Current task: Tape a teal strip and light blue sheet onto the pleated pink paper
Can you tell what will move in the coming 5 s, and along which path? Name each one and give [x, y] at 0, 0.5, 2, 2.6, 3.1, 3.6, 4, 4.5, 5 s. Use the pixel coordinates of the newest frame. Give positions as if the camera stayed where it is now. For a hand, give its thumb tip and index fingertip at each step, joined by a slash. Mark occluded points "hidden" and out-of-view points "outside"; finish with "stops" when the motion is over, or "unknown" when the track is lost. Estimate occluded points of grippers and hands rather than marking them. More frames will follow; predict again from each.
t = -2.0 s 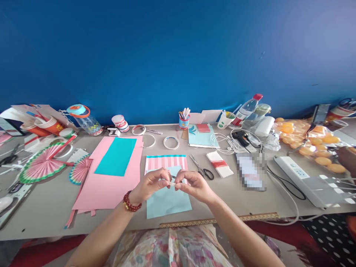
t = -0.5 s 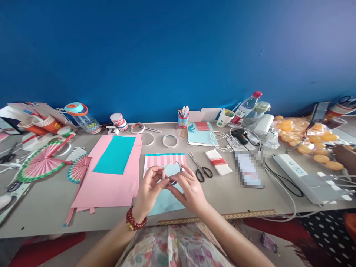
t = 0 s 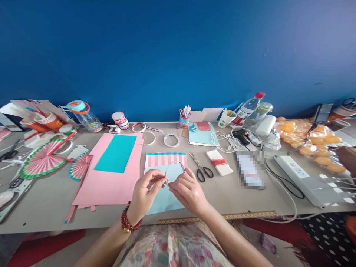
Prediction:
thin white tape roll: [175, 174] [174, 175] [175, 193] [173, 190] [171, 192] [178, 182] [177, 183] [176, 183] [185, 182]
pleated pink paper with teal strip: [166, 159] [166, 159] [168, 158] [170, 158] [164, 148] stops
left hand: [163, 179]/[164, 178] [162, 181]/[162, 181] [155, 159]/[154, 156] [157, 158]/[156, 156] [155, 139]/[157, 137] [159, 182]/[163, 177] [161, 178]/[160, 182] [160, 177]/[160, 181] [156, 177]/[155, 181]
right hand: [173, 187]/[169, 187] [173, 189]/[169, 191] [178, 204]/[177, 204] [181, 188]/[182, 195] [181, 192]/[181, 198] [191, 185]/[190, 192] [187, 187]/[186, 194] [185, 188]/[184, 195] [181, 182]/[182, 186]

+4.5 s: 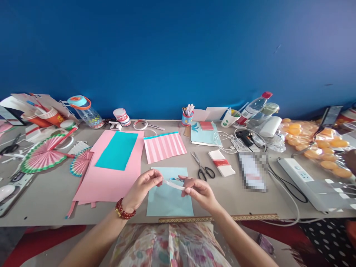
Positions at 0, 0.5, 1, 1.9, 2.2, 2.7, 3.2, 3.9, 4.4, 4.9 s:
thin white tape roll: [177, 183] [187, 182] [192, 171] [195, 179] stops
left hand: [161, 177]/[161, 181] [158, 176]/[156, 180] [151, 165]/[150, 168] stops
right hand: [187, 188]/[186, 195] [182, 182]/[184, 186] [186, 168]/[186, 169] [183, 167]/[186, 170] stops

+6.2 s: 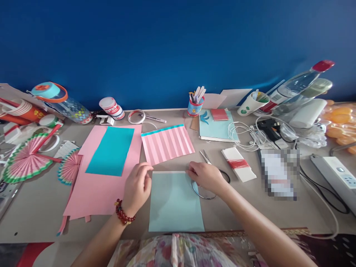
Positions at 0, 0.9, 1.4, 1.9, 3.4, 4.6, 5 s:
thin white tape roll: [204, 188] [206, 191] [212, 185] [214, 185] [213, 187] [220, 204] [238, 176]
left hand: [150, 176]/[156, 171] [185, 210]/[187, 180] [188, 205]/[188, 182] [190, 203]/[189, 182] [196, 203]/[198, 184] [195, 210]/[198, 184] [190, 207]/[197, 190]
right hand: [191, 170]/[194, 175] [196, 172]/[194, 171] [199, 171]/[200, 173] [200, 171]/[203, 174] [203, 171]/[204, 173] [216, 184]/[213, 177] [228, 172]/[224, 163]

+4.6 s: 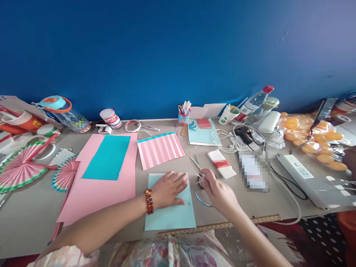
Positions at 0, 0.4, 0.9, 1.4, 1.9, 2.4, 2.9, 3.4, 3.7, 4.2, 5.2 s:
thin white tape roll: [206, 193] [214, 164] [200, 157] stops
light blue paper sheet: [170, 201] [170, 201] [170, 201] [170, 201] [169, 203] [160, 207] [164, 176] [152, 172] [146, 170] [145, 169] [185, 170]
black-handled scissors: [200, 169] [200, 169] [200, 169] [200, 169] [200, 169] [200, 169] [200, 169] [206, 178] [205, 178] [205, 179] hidden
left hand: [187, 205]/[189, 182] [182, 202]/[188, 186] [153, 179]/[153, 173] [153, 178]/[150, 178] [152, 178]/[151, 181] [144, 173]/[145, 162] [150, 201]/[156, 180] unknown
right hand: [203, 179]/[201, 174] [210, 167]/[208, 160] [188, 175]/[185, 170] [182, 184]/[180, 180] [183, 184]/[181, 183] [184, 187]/[184, 194] [197, 180]/[193, 179] [203, 184]/[203, 180] [208, 186]/[214, 183] [209, 185]/[213, 183] [197, 195]/[191, 195]

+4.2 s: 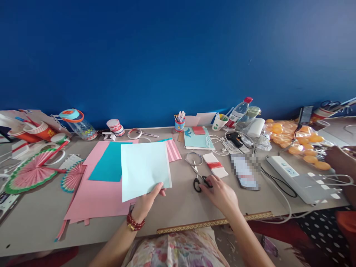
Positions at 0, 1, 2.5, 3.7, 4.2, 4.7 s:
light blue paper sheet: [145, 170] [180, 169] [165, 176] stops
left hand: [162, 184]/[162, 197] [149, 200]/[131, 182] [155, 194]/[154, 198] stops
right hand: [203, 183]/[207, 182] [189, 186]/[184, 186] [178, 191]/[179, 193] [167, 194]/[171, 194] [163, 195]/[166, 194] [164, 194]/[166, 194]

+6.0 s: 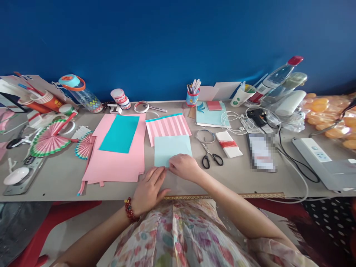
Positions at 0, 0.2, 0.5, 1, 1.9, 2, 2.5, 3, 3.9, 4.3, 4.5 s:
left hand: [168, 188]/[168, 170] [172, 192]/[169, 171] [172, 192]/[171, 171] [172, 191]/[171, 171] [183, 196]/[181, 171] [183, 196]/[182, 170] [184, 197]/[182, 171] [185, 196]/[183, 171] [185, 196]/[184, 171] [180, 192]/[178, 170] [170, 192]/[168, 170]
right hand: [171, 167]/[173, 167] [173, 167]/[174, 168] [181, 168]/[183, 169] [183, 166]/[187, 168] [187, 166]/[192, 167] [190, 165]/[194, 167] [191, 165]/[195, 166] [192, 166]/[196, 167] [194, 179]/[189, 168] [190, 179]/[184, 170] [191, 178]/[185, 170]

